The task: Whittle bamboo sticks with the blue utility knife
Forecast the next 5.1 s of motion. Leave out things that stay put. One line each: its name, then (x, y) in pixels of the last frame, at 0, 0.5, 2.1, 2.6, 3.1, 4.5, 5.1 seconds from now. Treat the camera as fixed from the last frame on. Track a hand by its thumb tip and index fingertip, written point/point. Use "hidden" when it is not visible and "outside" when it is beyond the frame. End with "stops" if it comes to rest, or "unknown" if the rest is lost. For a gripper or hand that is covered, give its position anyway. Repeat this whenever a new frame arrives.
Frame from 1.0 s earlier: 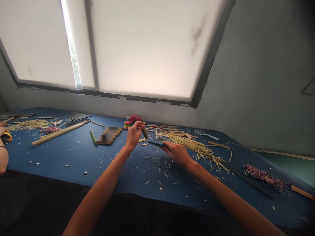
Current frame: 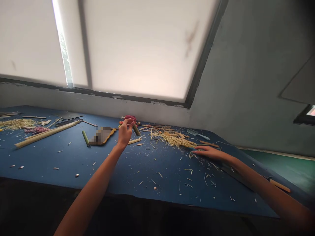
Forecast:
blue utility knife: (193, 150) (181, 150) (161, 144) (164, 144) (165, 143) (165, 144) (163, 142)
short bamboo piece: (136, 130) (135, 129) (153, 150) (157, 150) (158, 149) (154, 150) (153, 149)
flat green-backed bamboo strip: (86, 138) (86, 138) (85, 135) (105, 138) (122, 141) stops
left hand: (134, 122)/(135, 121) (133, 121)/(134, 120) (105, 127)/(98, 124) unknown
right hand: (192, 154)/(190, 153) (180, 154)/(183, 159) (153, 147)/(156, 145) (156, 146)/(159, 144) (158, 145)/(160, 143) (168, 146)/(167, 147) (167, 144)/(166, 145)

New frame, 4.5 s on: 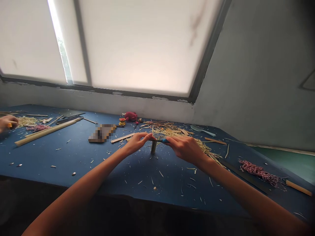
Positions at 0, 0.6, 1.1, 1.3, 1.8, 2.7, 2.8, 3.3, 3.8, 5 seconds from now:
blue utility knife: (166, 141) (164, 139) (162, 137) (160, 136) (157, 136) (156, 137) (157, 137) (157, 141) (161, 153) (184, 187)
left hand: (153, 135)/(157, 140) (153, 137)/(155, 138) (150, 137)/(151, 139) (147, 138)/(150, 140) (146, 140)/(149, 140) (145, 140)/(148, 140) (145, 140)/(149, 141) (143, 142)/(147, 144) (144, 148)/(150, 150) (149, 139)/(151, 135)
right hand: (169, 144)/(168, 144) (168, 142)/(167, 142) (169, 137)/(167, 139) (171, 135)/(168, 138) (168, 134)/(166, 136) (167, 137)/(164, 137) (167, 137)/(165, 137) (163, 143)/(164, 144) (165, 154)/(165, 153) (179, 164)/(170, 195)

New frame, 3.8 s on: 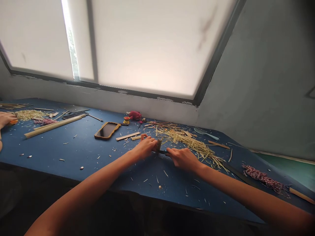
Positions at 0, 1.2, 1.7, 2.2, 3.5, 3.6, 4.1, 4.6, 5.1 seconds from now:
blue utility knife: (166, 153) (195, 185) (199, 193) (206, 202) (170, 139) (169, 139) (168, 137) stops
left hand: (149, 147)/(155, 149) (155, 138)/(157, 135) (155, 140)/(157, 138) (155, 139)/(157, 138) (158, 142)/(159, 138) (157, 139)/(158, 134) (156, 136)/(156, 139) (151, 136)/(154, 138) (150, 137)/(154, 139)
right hand: (170, 153)/(170, 153) (189, 163)/(180, 192) unknown

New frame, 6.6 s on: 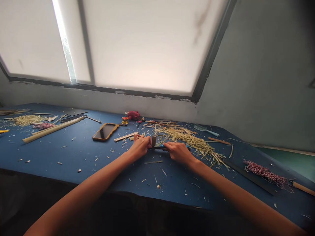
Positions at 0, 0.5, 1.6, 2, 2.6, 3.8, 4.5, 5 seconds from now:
blue utility knife: (164, 147) (164, 148) (169, 141) (169, 142) (168, 141) (166, 148) (165, 151) (167, 152)
left hand: (149, 145)/(150, 145) (153, 135)/(153, 134) (158, 143)/(158, 139) (158, 142)/(159, 134) (153, 136)/(156, 139) (152, 145)/(153, 148) (158, 139)/(159, 140) (152, 132)/(152, 133)
right hand: (166, 148)/(166, 149) (166, 148)/(166, 150) (171, 143)/(169, 140) (170, 143)/(168, 141) (169, 143)/(167, 142) (169, 148)/(170, 150) (169, 152)/(168, 153) (169, 152)/(169, 152)

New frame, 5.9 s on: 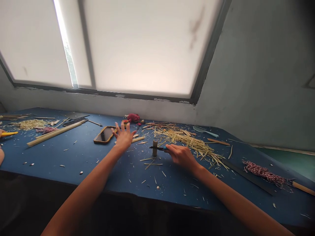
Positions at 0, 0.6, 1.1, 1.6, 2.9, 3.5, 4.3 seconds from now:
short bamboo piece: (155, 149) (155, 149) (155, 149) (155, 149) (150, 141) (152, 147) (153, 150)
left hand: (135, 129)/(130, 123) (140, 127)/(139, 120) (155, 149)/(152, 148) (151, 146)/(153, 148) (150, 134)/(149, 135) (153, 135)/(156, 141) (154, 136)/(157, 144)
right hand: (168, 151)/(167, 150) (168, 151)/(167, 151) (167, 151)/(167, 150) (167, 151)/(168, 152) (168, 154)/(167, 152) (172, 149)/(161, 144) (174, 148)/(162, 143)

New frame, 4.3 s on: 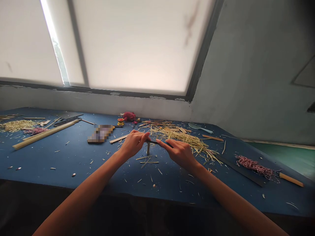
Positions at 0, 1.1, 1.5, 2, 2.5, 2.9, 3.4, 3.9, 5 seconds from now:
blue utility knife: (160, 144) (160, 144) (160, 144) (160, 145) (160, 145) (160, 146) (159, 146) (158, 154) (156, 152)
left hand: (149, 134)/(152, 142) (150, 142)/(149, 140) (149, 142)/(149, 142) (149, 143)/(147, 143) (149, 143)/(147, 143) (147, 142)/(146, 144) (145, 142)/(145, 144) (145, 149)/(146, 150) (150, 142)/(153, 138)
right hand: (169, 145)/(157, 141) (168, 145)/(157, 141) (169, 145)/(157, 142) (168, 145)/(157, 143) (168, 146)/(157, 143) (168, 146)/(156, 143) (167, 147)/(156, 144) (167, 151)/(156, 149) (163, 151)/(154, 149)

